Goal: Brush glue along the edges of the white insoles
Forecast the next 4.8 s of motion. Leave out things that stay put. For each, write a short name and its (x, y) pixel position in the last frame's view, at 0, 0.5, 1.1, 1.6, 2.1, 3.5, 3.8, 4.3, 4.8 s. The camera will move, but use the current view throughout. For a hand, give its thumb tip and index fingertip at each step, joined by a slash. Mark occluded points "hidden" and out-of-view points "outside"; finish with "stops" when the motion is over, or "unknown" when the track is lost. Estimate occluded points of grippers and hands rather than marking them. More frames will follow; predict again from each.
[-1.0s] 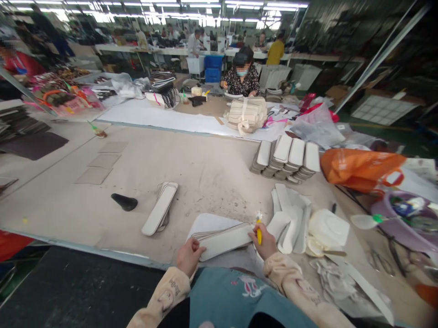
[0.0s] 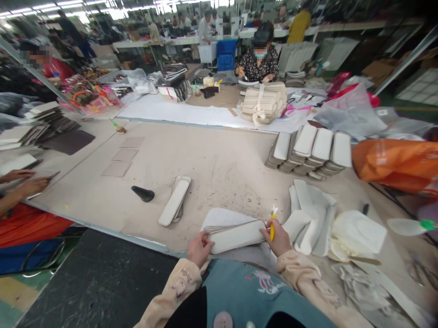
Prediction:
yellow-handled glue brush: (272, 225) (273, 225) (273, 225) (247, 239) (279, 227) (298, 171) (299, 175) (289, 178) (273, 178)
white insole: (237, 237) (239, 237) (240, 236) (242, 237) (244, 236) (260, 228) (265, 227) (255, 224) (237, 220)
left hand: (212, 242)/(210, 235) (211, 243)/(210, 235) (212, 242)/(212, 235) (213, 241)/(211, 235) (212, 241)/(211, 235) (239, 229)/(245, 231) (240, 233)/(247, 227) (237, 237)/(242, 228) (228, 241)/(237, 228)
right hand: (263, 228)/(268, 227) (264, 229)/(268, 227) (265, 229)/(267, 226) (248, 245)/(243, 245) (270, 229)/(271, 226) (280, 178)/(291, 171) (278, 181)/(290, 176) (271, 182)/(282, 179) (256, 180)/(268, 178)

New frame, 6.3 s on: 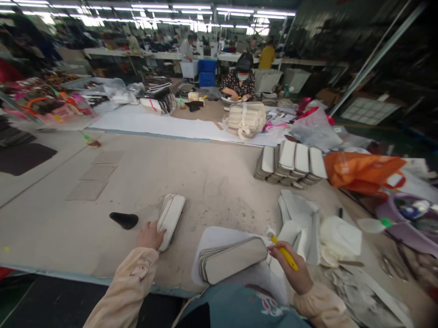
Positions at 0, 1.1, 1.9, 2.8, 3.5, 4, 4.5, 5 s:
yellow-handled glue brush: (284, 251) (238, 266) (235, 272) (235, 266) (260, 262) (245, 273) (238, 271) (281, 263)
left hand: (165, 228)/(159, 223) (215, 283)/(212, 259) (214, 280)/(212, 258) (215, 280)/(211, 258) (215, 278)/(210, 257) (216, 280)/(210, 258) (216, 282)/(211, 260) (216, 277)/(210, 259)
right hand: (274, 251)/(275, 250) (232, 265)/(231, 271) (227, 273)/(226, 278) (229, 267)/(227, 270) (260, 263)/(256, 263) (240, 274)/(235, 277) (234, 273)/(230, 275) (277, 261)/(271, 259)

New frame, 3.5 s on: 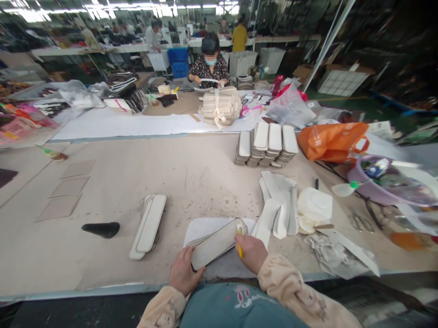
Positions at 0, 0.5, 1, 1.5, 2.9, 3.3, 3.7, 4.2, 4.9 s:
yellow-handled glue brush: (240, 243) (225, 256) (218, 256) (257, 240) (328, 249) (278, 233) (254, 227) (245, 221) (244, 218)
white insole: hidden hidden hidden hidden (287, 262) (245, 268) (220, 248) (218, 245) (219, 244)
left hand: (201, 267)/(194, 248) (202, 268)/(195, 249) (202, 270)/(196, 251) (201, 266)/(195, 250) (224, 258)/(213, 226) (213, 272)/(213, 263) (200, 263)/(201, 261) (194, 257)/(192, 256) (195, 256)/(192, 256)
right hand: (239, 244)/(236, 245) (220, 258)/(216, 262) (213, 259)/(210, 261) (253, 240)/(248, 239) (312, 263)/(326, 251) (272, 244)/(277, 233) (244, 230)/(250, 228) (240, 224)/(242, 224) (239, 222)/(240, 222)

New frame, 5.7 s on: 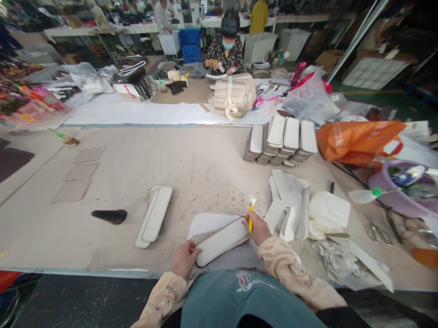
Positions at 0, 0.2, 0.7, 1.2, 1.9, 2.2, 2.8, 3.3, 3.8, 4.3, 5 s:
yellow-handled glue brush: (251, 216) (251, 216) (222, 239) (258, 222) (254, 225) (259, 226) (249, 233) (235, 233) (221, 233) (215, 227) (254, 238)
white insole: (222, 241) (222, 241) (220, 242) (223, 241) (221, 243) (225, 243) (221, 245) (200, 238) (194, 237) (189, 229) (152, 214)
left hand: (198, 249)/(196, 249) (199, 248)/(196, 249) (200, 247)/(197, 246) (199, 248)/(197, 244) (197, 252)/(195, 250) (203, 253)/(203, 250) (177, 233)/(183, 223) (176, 229)/(179, 228) (172, 224)/(174, 222) (172, 216)/(173, 215) (152, 202)/(149, 199)
right hand: (246, 221)/(246, 220) (247, 220)/(247, 220) (219, 250)/(217, 247) (252, 226)/(253, 224) (250, 229)/(250, 224) (252, 231)/(255, 228) (237, 246)/(246, 237) (224, 244)/(232, 236) (212, 246)/(219, 237) (207, 242)/(213, 234) (249, 238)/(248, 239)

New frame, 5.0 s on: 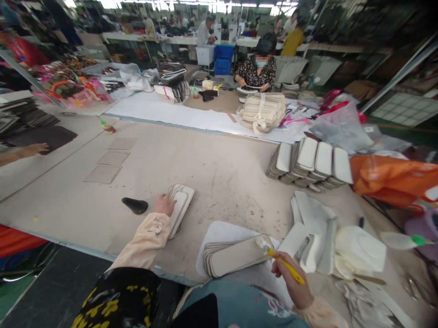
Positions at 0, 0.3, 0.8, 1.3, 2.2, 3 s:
yellow-handled glue brush: (282, 261) (274, 264) (238, 263) (274, 264) (257, 263) (281, 258)
left hand: (178, 200)/(174, 197) (217, 273)/(214, 240) (220, 279)/(218, 253) (218, 276)/(216, 252) stops
right hand: (278, 260)/(273, 261) (274, 260)/(264, 261) (235, 260)/(231, 266) (269, 262)/(263, 260) (259, 265)/(256, 264) (276, 255)/(271, 254)

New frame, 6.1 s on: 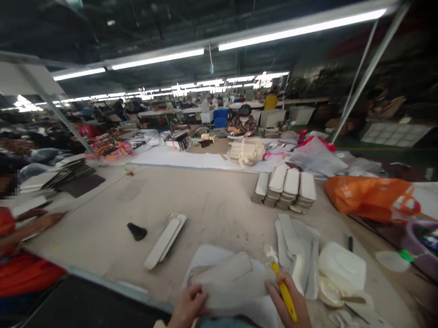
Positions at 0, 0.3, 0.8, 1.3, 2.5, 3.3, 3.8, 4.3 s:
yellow-handled glue brush: (282, 287) (265, 282) (250, 258) (250, 257) (253, 255) (258, 215) (290, 228) (317, 254)
white insole: (236, 290) (225, 291) (221, 275) (220, 276) (221, 276) (225, 249) (246, 258) (258, 268)
beige insole board: (224, 271) (224, 271) hidden hidden hidden (223, 263) (244, 273) (256, 280)
left hand: (209, 294)/(208, 296) (201, 296)/(194, 298) (197, 288)/(194, 284) (197, 288)/(194, 282) (198, 290)/(192, 278) (212, 265)/(219, 263) (223, 266)/(235, 280) (226, 272)/(239, 275)
right hand: (268, 287)/(274, 288) (254, 283)/(260, 282) (245, 260)/(247, 261) (244, 261)/(247, 261) (245, 260)/(250, 257) (244, 226)/(255, 217) (275, 233)/(285, 227) (296, 254)/(309, 248)

